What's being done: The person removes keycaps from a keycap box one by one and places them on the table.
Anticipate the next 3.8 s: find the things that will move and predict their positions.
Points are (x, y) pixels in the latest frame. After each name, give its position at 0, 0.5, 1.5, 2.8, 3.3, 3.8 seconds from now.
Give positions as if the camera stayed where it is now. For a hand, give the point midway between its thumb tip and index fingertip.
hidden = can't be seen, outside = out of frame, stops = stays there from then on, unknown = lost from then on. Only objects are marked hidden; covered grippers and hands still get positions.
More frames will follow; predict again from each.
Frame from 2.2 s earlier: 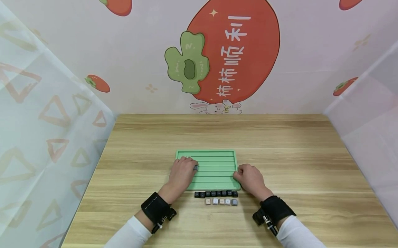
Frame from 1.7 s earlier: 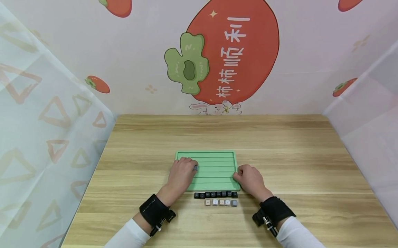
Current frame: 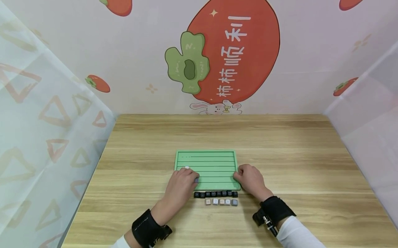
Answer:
gray keycap: (197, 180) (198, 183) (201, 191) (202, 201) stops
left hand: (195, 181) (196, 184) (200, 192) (201, 203) stops

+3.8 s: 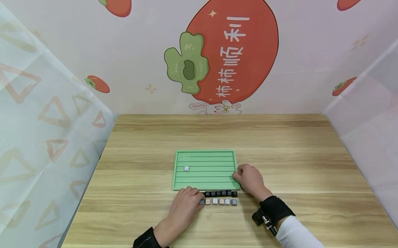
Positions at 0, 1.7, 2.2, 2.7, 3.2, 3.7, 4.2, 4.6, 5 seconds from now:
left hand: (200, 204) (200, 205) (201, 203) (201, 200) (200, 196) (197, 191) (194, 187) (192, 183) (190, 180)

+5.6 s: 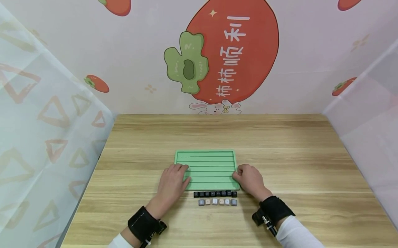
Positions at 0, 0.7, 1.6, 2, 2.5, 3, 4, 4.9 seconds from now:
pale lavender keycap: (188, 169) (188, 169) (188, 168) (187, 167) (187, 167) (187, 168) (187, 173) (189, 180)
left hand: (186, 174) (186, 169) (186, 169) (184, 168) (185, 169) (185, 170) (186, 174) (188, 182)

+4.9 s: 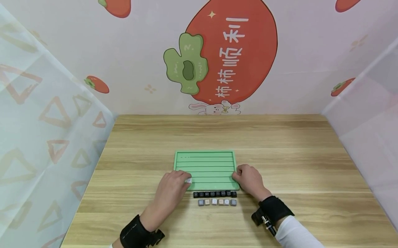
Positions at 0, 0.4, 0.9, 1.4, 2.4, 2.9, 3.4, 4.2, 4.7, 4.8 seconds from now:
pale lavender keycap: (189, 180) (190, 184) (191, 188) (191, 189) (194, 195) (195, 198) (195, 201) stops
left hand: (188, 183) (189, 186) (189, 190) (190, 191) (192, 197) (194, 200) (194, 203) stops

